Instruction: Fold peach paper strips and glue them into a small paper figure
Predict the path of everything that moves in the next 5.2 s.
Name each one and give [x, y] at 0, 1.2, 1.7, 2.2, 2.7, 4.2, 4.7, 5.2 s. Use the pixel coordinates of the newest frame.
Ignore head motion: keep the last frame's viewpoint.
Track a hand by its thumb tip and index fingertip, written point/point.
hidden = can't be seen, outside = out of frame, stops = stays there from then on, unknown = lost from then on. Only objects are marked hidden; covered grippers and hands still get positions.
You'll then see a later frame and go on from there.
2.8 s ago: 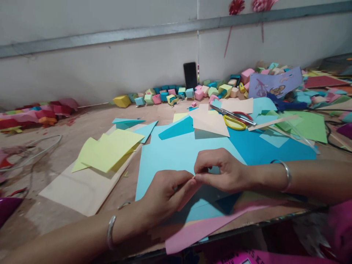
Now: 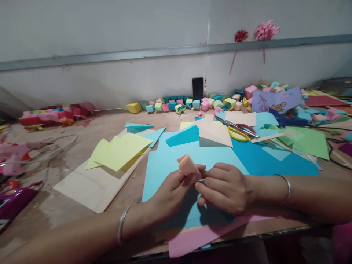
small folded peach paper: [190, 169] [195, 170] [195, 170] [191, 164] [193, 169] [197, 171] stops
left hand: [198, 175]/[206, 170] [193, 175]/[203, 164] [191, 174]/[200, 161] [176, 171]/[188, 157] [180, 176]/[189, 160] [196, 177]/[205, 169] [196, 176]/[202, 180] [197, 175]/[204, 184]
right hand: [201, 201]/[200, 190] [210, 175]/[203, 176] [204, 171]/[203, 171] [200, 172]/[195, 170] [201, 175]/[204, 179] [202, 173]/[205, 172] [202, 176]/[206, 173] [202, 176]/[205, 170]

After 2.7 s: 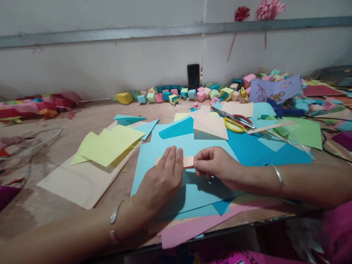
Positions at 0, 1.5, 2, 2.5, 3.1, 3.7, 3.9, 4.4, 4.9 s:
small folded peach paper: [186, 162] [189, 165] [189, 164] [189, 164] [189, 165] [189, 162] [191, 169] [190, 175] [191, 175]
left hand: [172, 170]/[182, 153] [188, 171]/[198, 162] [189, 170]/[195, 173] [190, 169]/[198, 177] [191, 169]/[198, 178] [188, 167]/[188, 175] [190, 171]/[192, 179] [191, 174]/[190, 175] [185, 174]/[188, 182]
right hand: [194, 168]/[197, 173] [194, 167]/[198, 165] [194, 170]/[199, 167] [194, 170]/[198, 164] [196, 167]/[197, 165] [195, 159]/[192, 154] [198, 158]/[196, 164] [199, 157]/[198, 162] [200, 160]/[203, 163]

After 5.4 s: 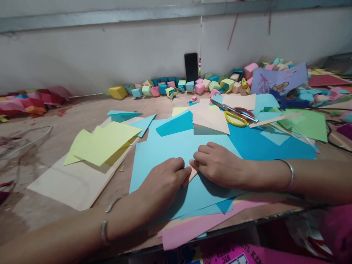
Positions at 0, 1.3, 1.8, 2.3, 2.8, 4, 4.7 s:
small folded peach paper: [191, 175] [196, 166] [196, 165] [196, 166] [194, 168] [192, 158] [192, 159]
left hand: [184, 174]/[183, 184] [187, 180]/[196, 177] [188, 180]/[191, 181] [177, 211]/[184, 197] [173, 203]/[179, 205] [188, 174]/[183, 173] [189, 173]/[183, 173]
right hand: [196, 164]/[200, 167] [206, 157]/[208, 159] [206, 164]/[204, 157] [212, 154]/[201, 156] [210, 151]/[200, 151] [198, 162]/[196, 162] [206, 154]/[203, 154]

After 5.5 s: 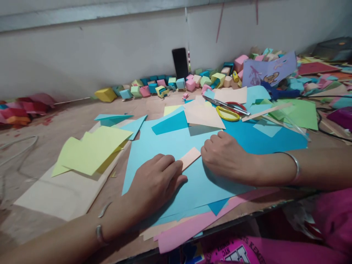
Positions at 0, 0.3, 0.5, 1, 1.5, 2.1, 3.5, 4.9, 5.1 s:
small folded peach paper: [188, 159] [185, 160] [185, 158] [181, 162] [186, 166] [183, 161] [181, 154] [180, 151] [180, 151]
left hand: [184, 176]/[178, 173] [174, 164]/[176, 159] [175, 166]/[178, 169] [183, 172]/[176, 170] [182, 174]/[185, 175] [182, 174]/[186, 174] [183, 174]/[174, 171] [171, 157]/[174, 160] [172, 156]/[173, 157]
right hand: [213, 152]/[212, 158] [209, 150]/[208, 157] [199, 152]/[206, 158] [188, 159]/[186, 160] [189, 166]/[184, 163] [194, 157]/[181, 157] [198, 159]/[197, 159] [191, 155]/[192, 156] [190, 152]/[194, 153]

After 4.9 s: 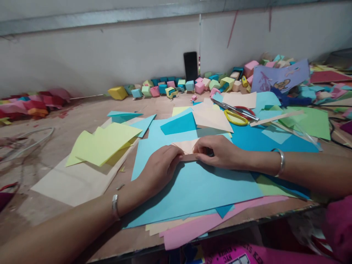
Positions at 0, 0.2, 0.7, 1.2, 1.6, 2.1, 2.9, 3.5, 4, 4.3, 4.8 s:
left hand: [179, 156]/[182, 159] [180, 155]/[181, 156] [179, 153]/[177, 158] [177, 152]/[177, 155] [178, 154]/[180, 153] [179, 153]/[182, 152] [178, 152]/[180, 140] [182, 154]/[181, 149] [176, 156]/[180, 159] [173, 160]/[180, 163] [183, 158]/[186, 152]
right hand: [198, 156]/[199, 156] [197, 153]/[202, 154] [196, 150]/[200, 151] [197, 149]/[199, 150] [196, 156]/[189, 149] [197, 148]/[196, 150] [195, 147]/[188, 139] [195, 150]/[190, 143] [196, 148]/[197, 153] [198, 155]/[199, 158] [199, 149]/[201, 153]

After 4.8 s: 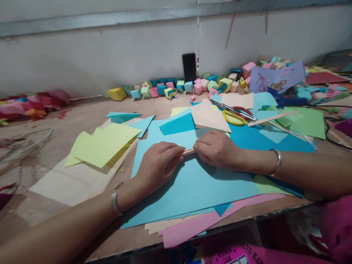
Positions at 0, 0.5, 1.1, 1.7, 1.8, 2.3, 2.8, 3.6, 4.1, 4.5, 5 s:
small folded peach paper: [188, 153] [179, 141] [173, 164] [184, 176] [184, 178] [187, 176] [189, 172] [191, 167] [191, 166] [189, 164] [191, 171]
left hand: [182, 157]/[185, 152] [182, 151]/[191, 145] [190, 168]/[187, 181] [182, 182]/[190, 173] [184, 182]/[191, 173] [185, 183]/[192, 181] [196, 183]/[191, 187] [189, 173]/[191, 178] [188, 172]/[194, 173] [185, 168]/[192, 162] [189, 172]/[190, 175]
right hand: [198, 149]/[199, 152] [197, 150]/[193, 150] [193, 179]/[193, 177] [203, 179]/[192, 178] [200, 176]/[192, 178] [201, 177]/[195, 175] [202, 176]/[201, 173] [198, 176]/[203, 173] [201, 175]/[198, 172] [197, 170]/[198, 170] [197, 180]/[196, 177]

